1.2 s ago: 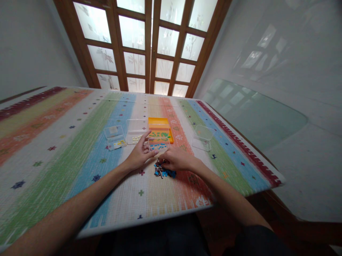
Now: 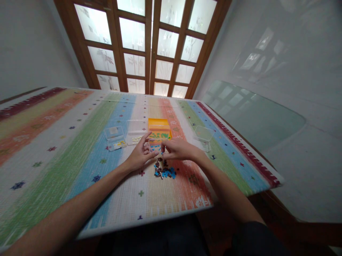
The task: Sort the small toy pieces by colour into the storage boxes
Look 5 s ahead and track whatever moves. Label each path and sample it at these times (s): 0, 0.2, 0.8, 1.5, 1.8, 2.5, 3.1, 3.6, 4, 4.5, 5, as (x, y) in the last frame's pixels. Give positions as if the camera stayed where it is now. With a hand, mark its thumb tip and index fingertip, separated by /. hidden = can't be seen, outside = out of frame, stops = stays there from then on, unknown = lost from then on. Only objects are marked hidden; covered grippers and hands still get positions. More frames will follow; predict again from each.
right hand: (162, 157)/(161, 153) (159, 151)/(159, 148) (159, 148)/(157, 147) (167, 164)/(163, 164) (167, 163)/(163, 164) (167, 163)/(164, 164) (169, 146)/(166, 146) (158, 164)/(157, 164) (157, 164)/(156, 165) stops

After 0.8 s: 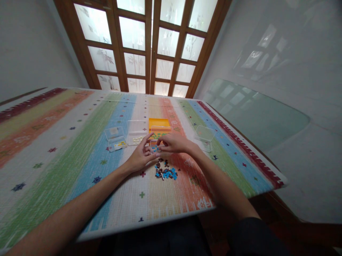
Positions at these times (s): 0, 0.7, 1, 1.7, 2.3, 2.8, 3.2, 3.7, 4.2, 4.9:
right hand: (160, 148)/(158, 147) (168, 165)/(164, 165) (168, 163)/(164, 165) (168, 163)/(165, 165) (170, 146)/(167, 147) (159, 164)/(158, 165) (158, 165)/(157, 166) (157, 166)/(156, 166) (157, 167)/(155, 167) (169, 147)/(166, 148)

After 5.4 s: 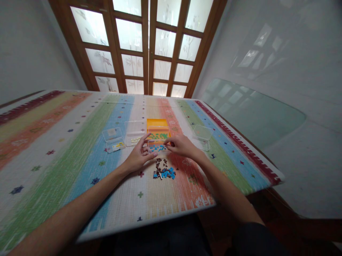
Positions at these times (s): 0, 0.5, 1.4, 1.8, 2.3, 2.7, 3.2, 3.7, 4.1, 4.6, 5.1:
right hand: (167, 147)/(164, 147) (175, 168)/(171, 169) (175, 169)/(172, 171) (175, 169)/(169, 170) (172, 170)/(168, 171) (170, 171)/(169, 171) (175, 163)/(172, 164) (173, 167)/(169, 169) (175, 165)/(172, 168) (175, 164)/(173, 164) (173, 160)/(172, 158)

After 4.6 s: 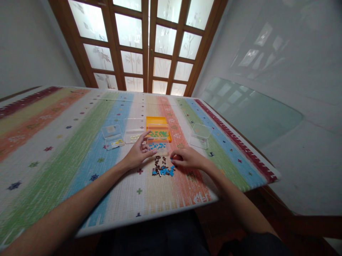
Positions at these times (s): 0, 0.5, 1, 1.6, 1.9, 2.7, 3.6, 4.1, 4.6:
small blue toy piece: (172, 159) (172, 155) (160, 145) hidden hidden hidden hidden hidden hidden
right hand: (174, 161)/(172, 162) (172, 157)/(171, 156) (163, 145)/(160, 144) (162, 144)/(158, 145) (168, 145)/(165, 146) (175, 168)/(172, 169) (161, 144)/(158, 143) (168, 151)/(163, 151) (164, 147)/(160, 146)

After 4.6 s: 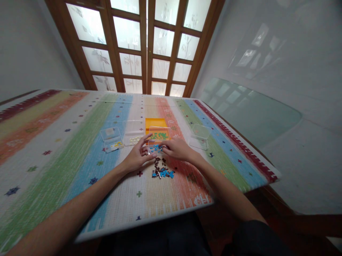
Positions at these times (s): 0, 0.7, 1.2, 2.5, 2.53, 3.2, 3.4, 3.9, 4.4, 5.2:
right hand: (164, 148)/(159, 148) (176, 174)/(171, 175) (178, 172)/(173, 174) (174, 176)/(176, 181) (174, 176)/(177, 181) (173, 172)/(175, 173) (172, 171)/(174, 170) (177, 158)/(175, 157) (181, 156)/(180, 159) (184, 161)/(180, 162)

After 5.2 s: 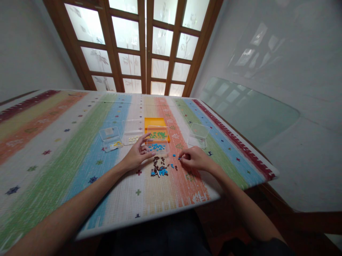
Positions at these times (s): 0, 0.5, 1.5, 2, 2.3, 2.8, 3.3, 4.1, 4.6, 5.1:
small blue toy piece: (174, 155) (174, 156) (179, 161) (179, 159) (179, 159) (168, 148) (166, 147) hidden hidden hidden
right hand: (183, 159)/(179, 161) (177, 158)/(175, 157) (180, 163)/(178, 155) (180, 161)/(180, 159) (181, 161)/(180, 159) (169, 151)/(169, 149) (167, 151)/(167, 153) (166, 149)/(165, 152) stops

